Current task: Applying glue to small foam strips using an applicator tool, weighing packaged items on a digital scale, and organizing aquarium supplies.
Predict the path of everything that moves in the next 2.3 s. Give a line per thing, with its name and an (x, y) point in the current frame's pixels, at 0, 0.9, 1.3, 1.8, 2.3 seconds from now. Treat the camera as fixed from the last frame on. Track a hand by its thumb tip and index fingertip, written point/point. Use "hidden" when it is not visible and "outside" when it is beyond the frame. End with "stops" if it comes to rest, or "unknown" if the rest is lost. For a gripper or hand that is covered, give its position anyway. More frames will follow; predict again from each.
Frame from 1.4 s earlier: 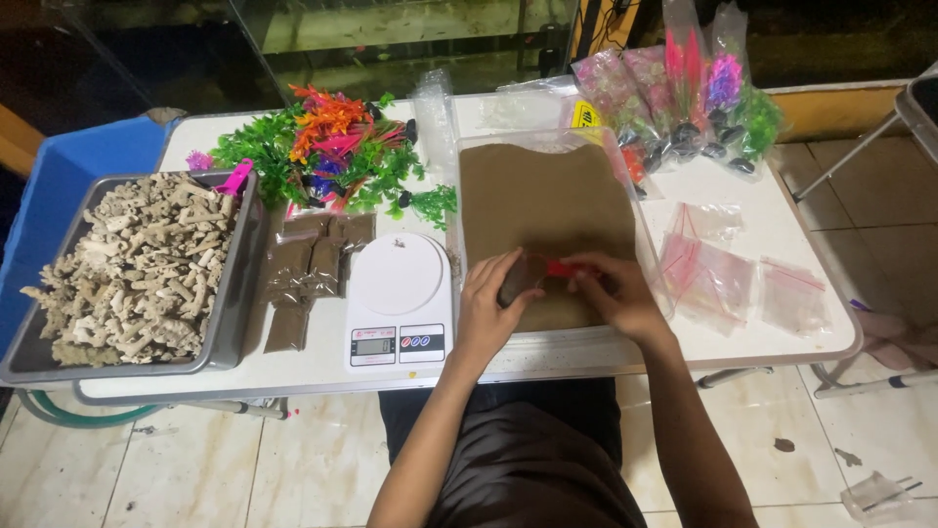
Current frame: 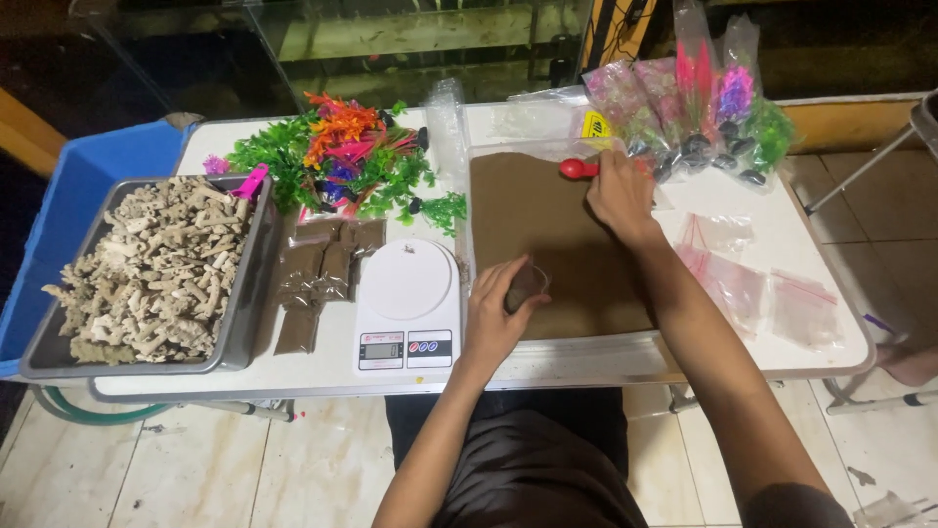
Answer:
red plastic scoop: (580, 169) (571, 194) (565, 197) (553, 196) (552, 190)
right hand: (598, 177)/(603, 169) (579, 192)/(580, 192) (577, 194)/(574, 196) (568, 197)/(562, 199) (566, 195)/(563, 197)

